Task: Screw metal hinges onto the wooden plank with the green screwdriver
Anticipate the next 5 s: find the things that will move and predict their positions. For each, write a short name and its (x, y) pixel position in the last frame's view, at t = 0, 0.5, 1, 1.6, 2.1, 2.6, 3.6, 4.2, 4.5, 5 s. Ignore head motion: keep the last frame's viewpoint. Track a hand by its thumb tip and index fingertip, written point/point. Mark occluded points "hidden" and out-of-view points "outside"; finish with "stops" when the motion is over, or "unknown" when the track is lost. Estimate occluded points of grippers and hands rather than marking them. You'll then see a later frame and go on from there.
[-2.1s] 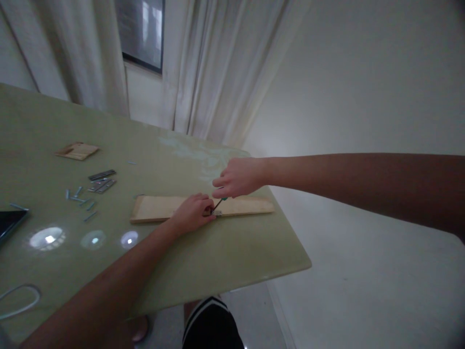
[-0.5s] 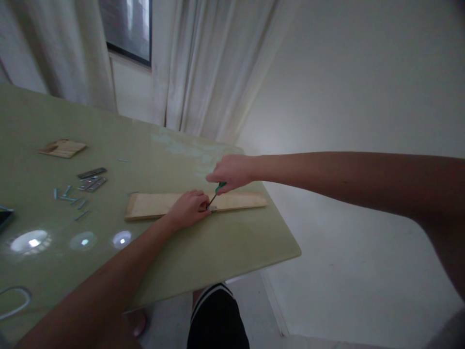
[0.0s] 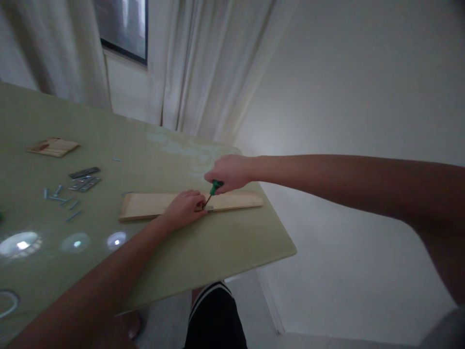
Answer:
right hand: (218, 191)/(217, 185) (218, 192)/(218, 187) (217, 193)/(217, 188) (214, 194)/(219, 185) (217, 192)/(218, 184) (216, 189)/(213, 184) (212, 190)/(206, 181) (207, 186)/(207, 179) (213, 182)/(211, 174) (209, 189)/(197, 178)

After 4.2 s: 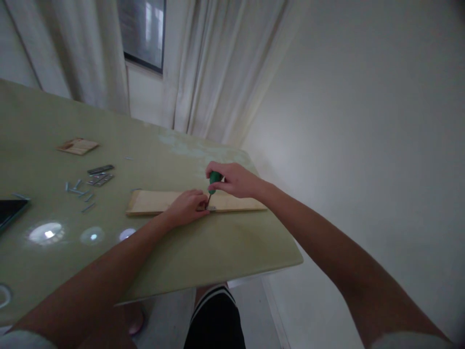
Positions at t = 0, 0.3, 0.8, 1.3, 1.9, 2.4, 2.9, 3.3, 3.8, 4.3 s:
green screwdriver: (213, 185) (218, 185) (212, 187) (215, 184) (246, 211) (253, 274) (242, 266) (237, 276) (234, 281) (234, 268)
long wooden plank: (198, 203) (198, 203) (198, 203) (198, 203) (207, 227) (205, 266) (206, 269) stops
metal hinge: (211, 208) (211, 208) (211, 208) (211, 208) (222, 236) (223, 284) (223, 286) stops
left hand: (207, 211)/(203, 209) (208, 211)/(203, 208) (208, 211)/(203, 209) (207, 212)/(204, 207) (211, 240)/(213, 220) (204, 285)/(213, 258) (204, 285)/(211, 257) (204, 283)/(210, 257) (205, 285)/(211, 257) (207, 276)/(211, 251)
right hand: (208, 185)/(209, 179) (214, 182)/(213, 174) (210, 189)/(198, 177) (212, 186)/(204, 165) (243, 217)/(239, 195) (250, 284)/(240, 261) (232, 280)/(235, 258) (239, 280)/(233, 257) (238, 275)/(225, 258) (240, 268)/(232, 249)

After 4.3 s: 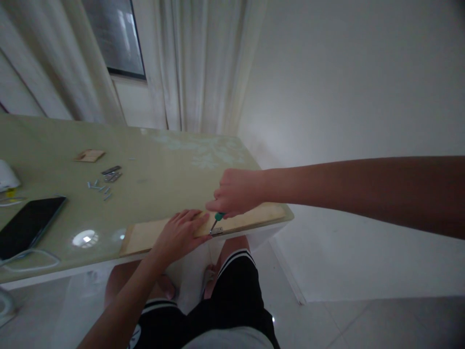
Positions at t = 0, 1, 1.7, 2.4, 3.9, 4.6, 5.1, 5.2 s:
green screwdriver: (219, 216) hidden (222, 217) (220, 219) (218, 224) (215, 227) stops
left hand: (207, 234)/(209, 217) (207, 242)/(208, 224) (205, 241)/(207, 221) (205, 241)/(206, 222) (205, 240)/(208, 220) (205, 240)/(206, 224) (206, 240)/(204, 228) (206, 239)/(204, 229)
right hand: (223, 214)/(217, 205) (222, 223)/(215, 229) (226, 224)/(233, 217) (222, 218)/(216, 214) (220, 226)/(224, 216) (217, 226)/(221, 226) (207, 224)/(208, 227) (208, 229)/(214, 231)

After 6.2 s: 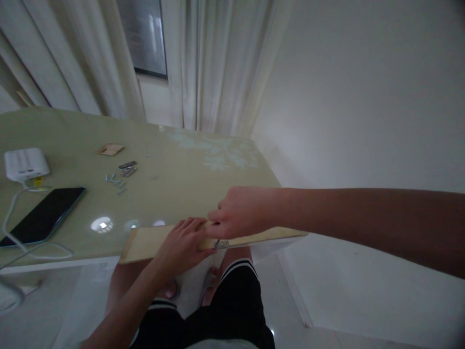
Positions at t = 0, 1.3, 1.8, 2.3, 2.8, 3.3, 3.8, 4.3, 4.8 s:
green screwdriver: (217, 226) (225, 216) (221, 227) (221, 226) (220, 215) (228, 215) (223, 218) (228, 221) (227, 217)
right hand: (225, 230)/(215, 232) (222, 227)/(227, 211) (217, 231)/(217, 220) (209, 219)/(218, 207) (205, 220)/(217, 204) (217, 214)/(213, 204) (213, 229)/(205, 200) (223, 231)/(221, 201) (222, 224)/(218, 201)

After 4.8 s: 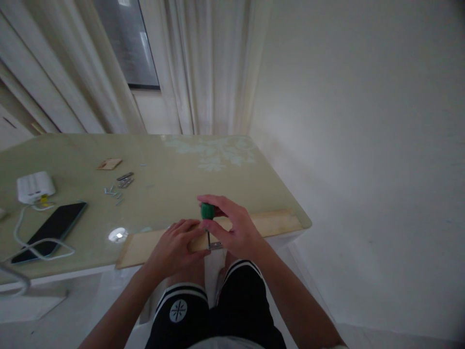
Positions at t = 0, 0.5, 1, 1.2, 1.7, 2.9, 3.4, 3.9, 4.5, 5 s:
green screwdriver: (208, 215) (213, 219) (209, 221) (209, 224) (205, 226) (207, 224) (209, 224) (229, 208) (256, 223) (265, 246)
left hand: (205, 249)/(207, 231) (205, 249)/(206, 232) (205, 250)/(208, 231) (203, 250)/(208, 230) (203, 249)/(206, 235) (206, 252)/(209, 231) (206, 251)/(210, 230) (205, 249)/(208, 224) (157, 195)/(160, 193) (162, 189)/(164, 189)
right hand: (204, 223)/(196, 201) (204, 229)/(204, 207) (201, 228)/(207, 211) (204, 232)/(207, 213) (203, 231)/(187, 213) (203, 229)/(195, 211) (205, 231)/(198, 211) (229, 205)/(243, 195) (260, 224)/(274, 227) (273, 247)/(284, 250)

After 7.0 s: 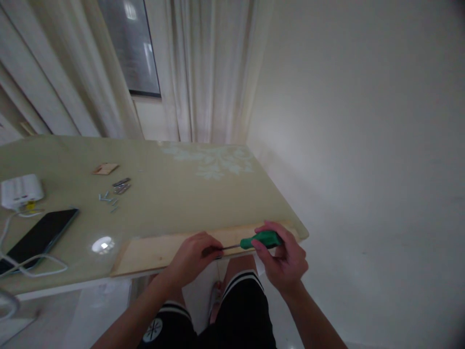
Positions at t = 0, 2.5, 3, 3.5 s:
green screwdriver: (253, 242) (251, 242) (241, 240) (233, 234)
black smartphone: (36, 241) hidden outside outside
right hand: (255, 239)/(265, 223) (242, 245)/(249, 222) (233, 241)/(235, 220) (225, 244)/(216, 212)

